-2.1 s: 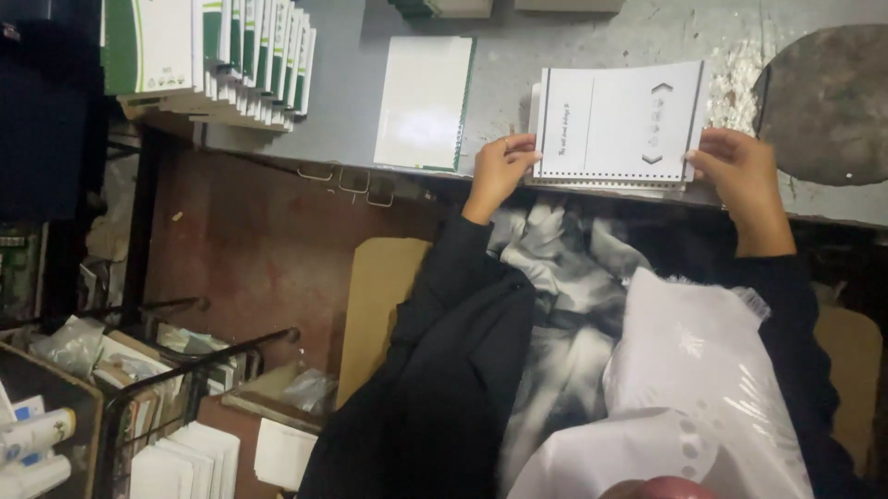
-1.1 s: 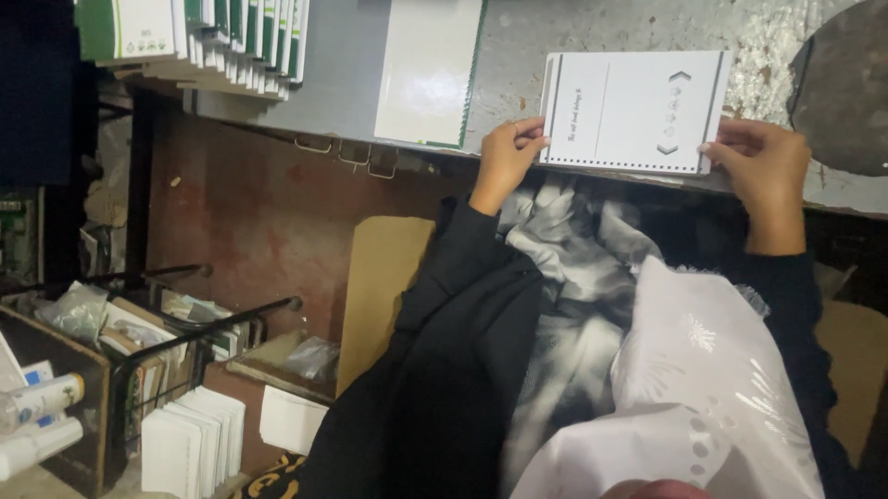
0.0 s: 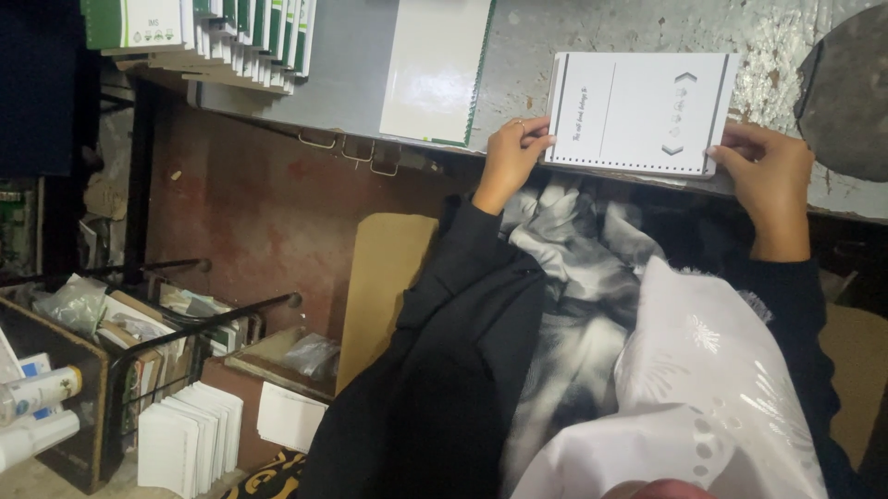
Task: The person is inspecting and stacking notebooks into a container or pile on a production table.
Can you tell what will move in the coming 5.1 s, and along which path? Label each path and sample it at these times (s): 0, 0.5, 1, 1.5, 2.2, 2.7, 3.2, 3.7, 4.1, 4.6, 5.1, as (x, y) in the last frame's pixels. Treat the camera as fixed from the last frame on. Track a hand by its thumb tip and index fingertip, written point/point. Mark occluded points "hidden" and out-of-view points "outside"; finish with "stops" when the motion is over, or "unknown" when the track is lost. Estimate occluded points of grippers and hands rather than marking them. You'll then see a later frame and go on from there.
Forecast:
punched page block with printed title page: (640, 114) (644, 111) (653, 110) (656, 106) (659, 111) (673, 136) (673, 136) (673, 136) (673, 136) (673, 136) hidden
green and white notebook cover: (436, 67) (436, 67) (436, 67) (436, 67) (436, 67) (436, 67) (427, 77) (389, 77) (612, 109) (603, 184) (617, 121)
left hand: (552, 137)/(550, 119) (552, 134)/(550, 117) (553, 132)/(549, 116) (555, 135)/(550, 119) (554, 135)/(552, 119) (431, 114)/(368, 110) (401, 134)/(342, 145) (376, 146)/(371, 155) (614, 238)/(623, 235) (508, 176)/(488, 148) (517, 136)/(510, 118)
right hand: (712, 150)/(722, 129) (714, 146)/(725, 129) (715, 144)/(722, 129) (710, 154)/(719, 126) (712, 153)/(722, 129) (756, 137)/(750, 119) (748, 134)/(737, 124) (729, 158)/(708, 150) (631, 219)/(636, 179) (704, 171)/(699, 155) (689, 164)/(708, 138)

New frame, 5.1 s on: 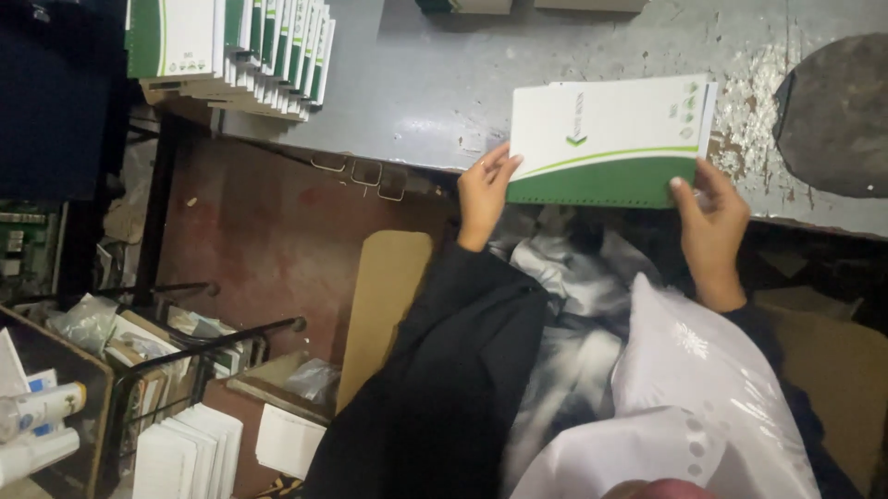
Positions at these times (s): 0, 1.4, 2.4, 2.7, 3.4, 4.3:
green and white notebook cover: (609, 143) (634, 137) stops
left hand: (518, 158)/(511, 142) (553, 147)/(547, 128) (522, 174)/(531, 198) (538, 180)/(558, 197) (530, 184)/(519, 163) (523, 208)/(518, 193)
right hand: (678, 182)/(694, 158) (700, 165)/(708, 150) (701, 183)/(743, 145) (627, 210)/(638, 174) (702, 184)/(750, 149) (705, 227)/(742, 195)

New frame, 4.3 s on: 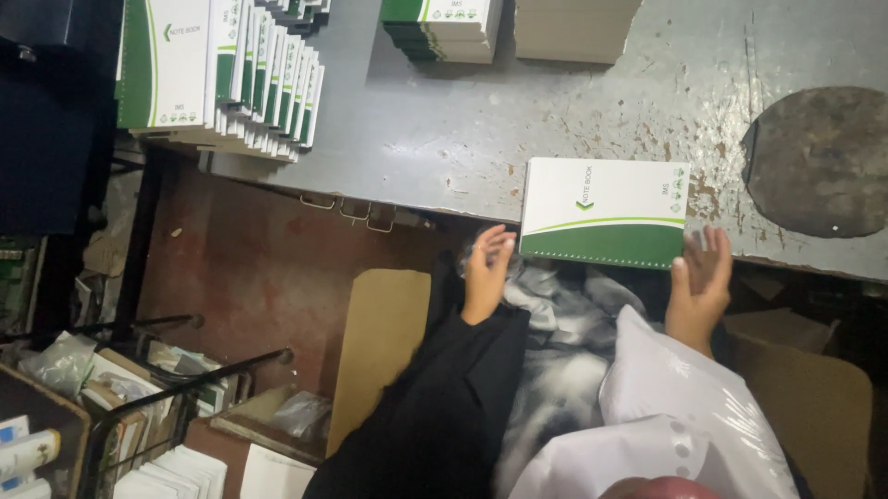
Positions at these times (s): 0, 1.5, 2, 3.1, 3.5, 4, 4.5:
green and white notebook cover: (605, 212) (478, 225) (237, 129) (139, 34) (131, 42) (156, 43) (167, 47)
left hand: (511, 243)/(506, 228) (439, 238)/(440, 219) (216, 208)/(250, 176) (199, 205)/(190, 197) (198, 115)/(124, 125) (201, 119)/(121, 128) (208, 120)/(128, 132)
right hand: (685, 262)/(718, 232) (571, 236)/(564, 220) (380, 114)/(381, 109) (210, 38)/(241, 17) (208, 39)/(222, 32) (213, 41)/(231, 35) (232, 24)/(250, 20)

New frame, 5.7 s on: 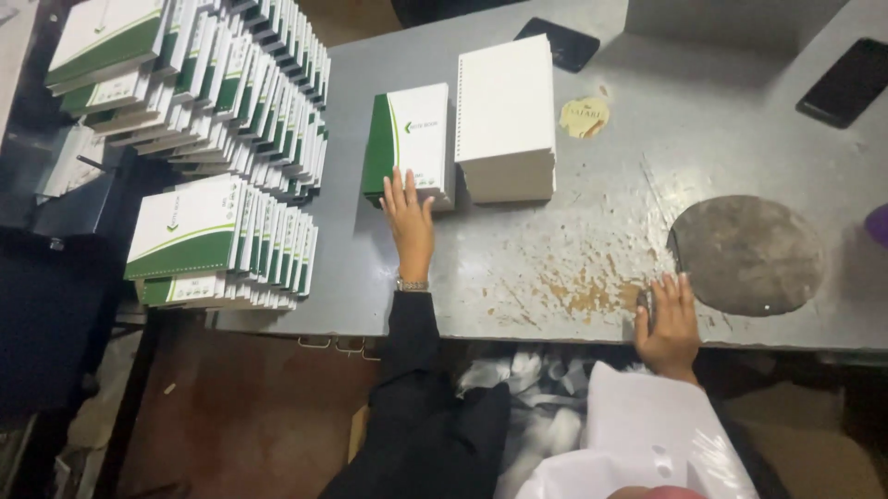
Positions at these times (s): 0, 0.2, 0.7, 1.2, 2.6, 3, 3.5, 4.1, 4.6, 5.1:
left hand: (430, 200)/(409, 172) (420, 198)/(412, 175) (421, 201)/(414, 182) (442, 215)/(418, 183) (523, 274)/(494, 249) (523, 275)/(498, 252) (525, 274)/(500, 252) (523, 274)/(500, 251) (524, 273)/(500, 251) (513, 265)/(488, 239)
right hand: (641, 307)/(651, 285) (643, 309)/(652, 287) (653, 309)/(655, 291) (661, 313)/(660, 296) (648, 317)/(641, 298) (645, 314)/(647, 297) (643, 314)/(646, 298) (645, 313)/(645, 297) (645, 313)/(646, 298) (645, 318)/(638, 303)

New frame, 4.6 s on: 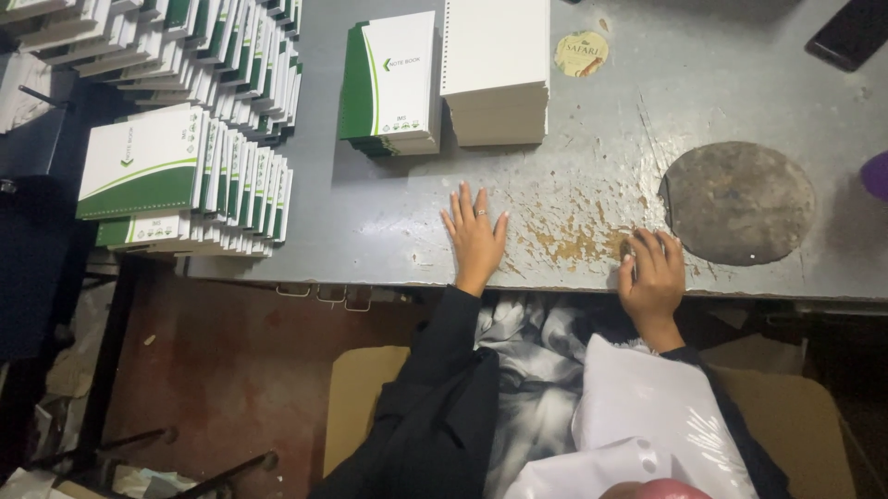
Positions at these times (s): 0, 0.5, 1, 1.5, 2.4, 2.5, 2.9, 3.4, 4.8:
left hand: (507, 214)/(483, 190) (497, 205)/(471, 176) (598, 213)/(599, 160) (498, 226)/(480, 201) stops

